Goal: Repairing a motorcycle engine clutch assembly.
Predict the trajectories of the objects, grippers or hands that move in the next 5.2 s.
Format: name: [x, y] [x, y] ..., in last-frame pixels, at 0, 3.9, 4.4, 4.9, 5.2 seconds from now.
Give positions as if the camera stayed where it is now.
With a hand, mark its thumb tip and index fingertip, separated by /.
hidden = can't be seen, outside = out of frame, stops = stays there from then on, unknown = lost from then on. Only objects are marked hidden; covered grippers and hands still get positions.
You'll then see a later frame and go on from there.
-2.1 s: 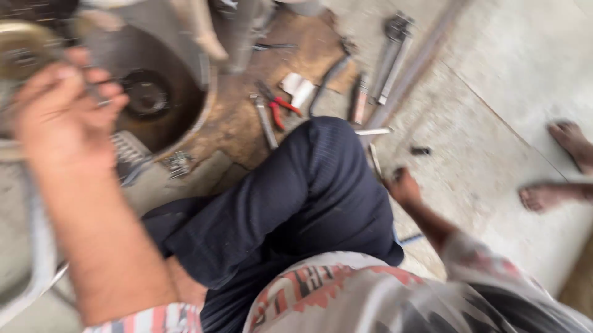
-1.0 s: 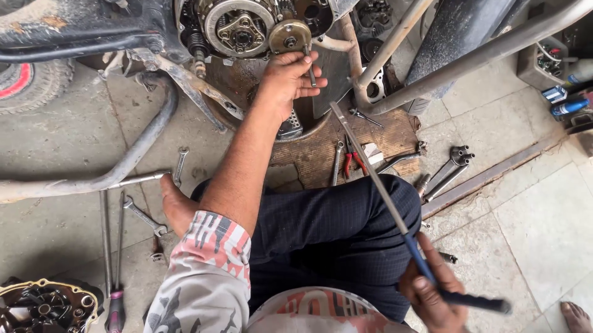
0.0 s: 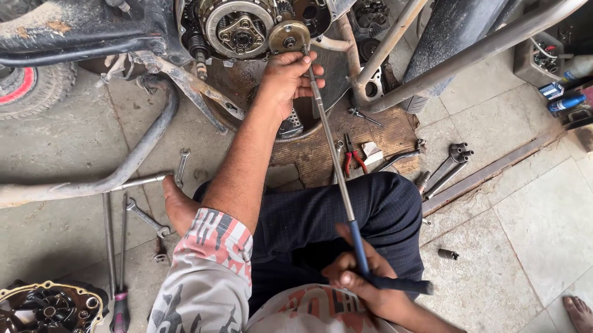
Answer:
T-handle socket wrench with blue grip: [350, 215] hidden [376, 224] [358, 198] [344, 198]
long steel screwdriver bit: [309, 67] hidden [337, 76] [321, 58] [309, 66]

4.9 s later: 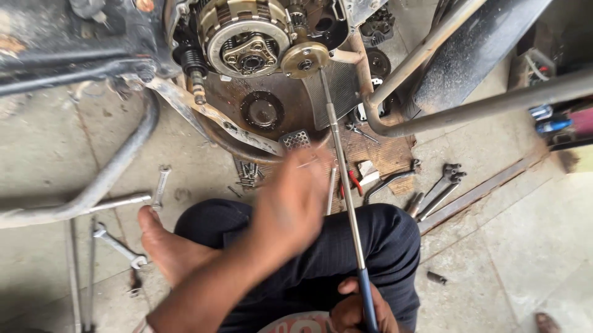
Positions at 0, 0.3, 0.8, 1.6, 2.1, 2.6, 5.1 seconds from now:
T-handle socket wrench with blue grip: [358, 242] [364, 268] [373, 254] [484, 285] [418, 277] [429, 261] [429, 261]
long steel screwdriver bit: [325, 86] [313, 97] [297, 94] [294, 82] [290, 87] [285, 92] hidden
left hand: [345, 200]/[357, 188] [313, 90]/[323, 101] [299, 84]/[308, 96] [294, 68]/[302, 79] unknown
right hand: [342, 325]/[353, 296] outside/[341, 283] [347, 314]/[345, 276] [455, 332]/[455, 321] [392, 301]/[403, 301] [393, 218]/[407, 220] [317, 164]/[303, 163]

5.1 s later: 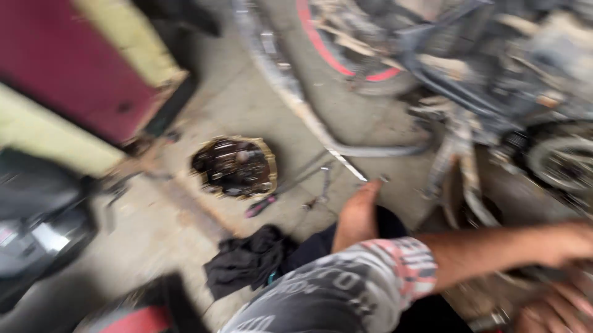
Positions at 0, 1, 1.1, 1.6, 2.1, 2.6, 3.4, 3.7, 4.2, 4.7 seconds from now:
cylindrical metal impact driver: hidden [561, 302] [556, 300] [560, 294] [536, 288] [539, 289] [556, 283] [558, 278] [547, 285] [543, 294]
right hand: [555, 281]/[539, 268] [592, 317]/[579, 296] outside/[586, 292] outside outside outside outside outside outside outside

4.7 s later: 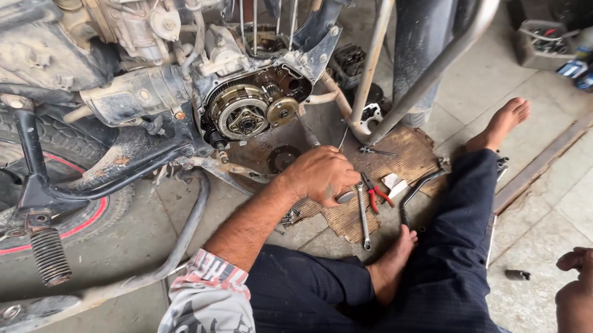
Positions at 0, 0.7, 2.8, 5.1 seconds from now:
left hand: [338, 202]/[337, 186] [341, 206]/[338, 189] [350, 200]/[342, 188] [347, 202]/[350, 188]
right hand: [586, 262]/[566, 262] [461, 208]/[455, 214] unknown

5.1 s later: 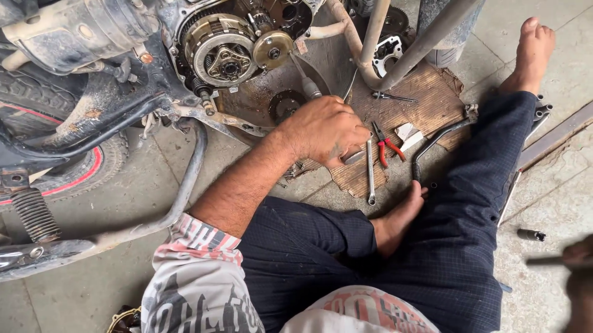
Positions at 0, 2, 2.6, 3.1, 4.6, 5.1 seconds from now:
long steel screwdriver bit: [297, 66] [300, 76] [308, 74] [304, 76] [299, 72] [302, 76]
cylindrical metal impact driver: [334, 125] [326, 128] [347, 127] [339, 131] [337, 130] [365, 181]
steel hammer: [567, 262] [505, 222] [531, 302] [532, 283] stops
left hand: [348, 160]/[351, 144] [369, 158]/[363, 148] [368, 152]/[362, 150] [364, 146]/[355, 145] [307, 65]/[304, 74] [299, 65]/[308, 68]
right hand: [592, 192]/[571, 197] [567, 200]/[566, 200] outside [527, 251]/[541, 253] [340, 146]/[329, 136] [364, 195]/[361, 180]

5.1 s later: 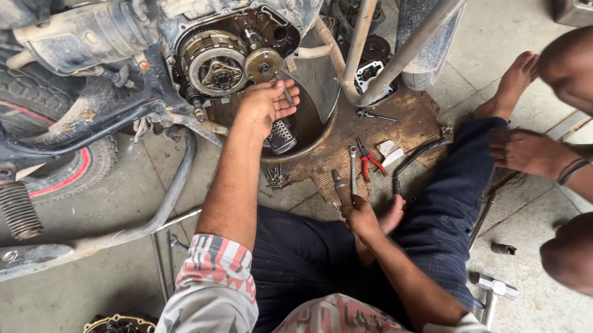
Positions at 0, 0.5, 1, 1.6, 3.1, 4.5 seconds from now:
long steel screwdriver bit: [284, 91] [286, 91] [280, 86] [281, 88] [284, 93] [381, 181]
cylindrical metal impact driver: [343, 191] [328, 191] stops
left hand: [282, 80]/[291, 84] [280, 84]/[290, 85] [279, 82]/[290, 84] [278, 81]/[287, 83] [281, 81]/[285, 89] [161, 286]/[155, 286]
right hand: [342, 206]/[340, 191] [329, 171]/[330, 164] [287, 92]/[282, 107] [287, 96]/[284, 108] [282, 103]/[290, 113] [386, 197]/[386, 198]

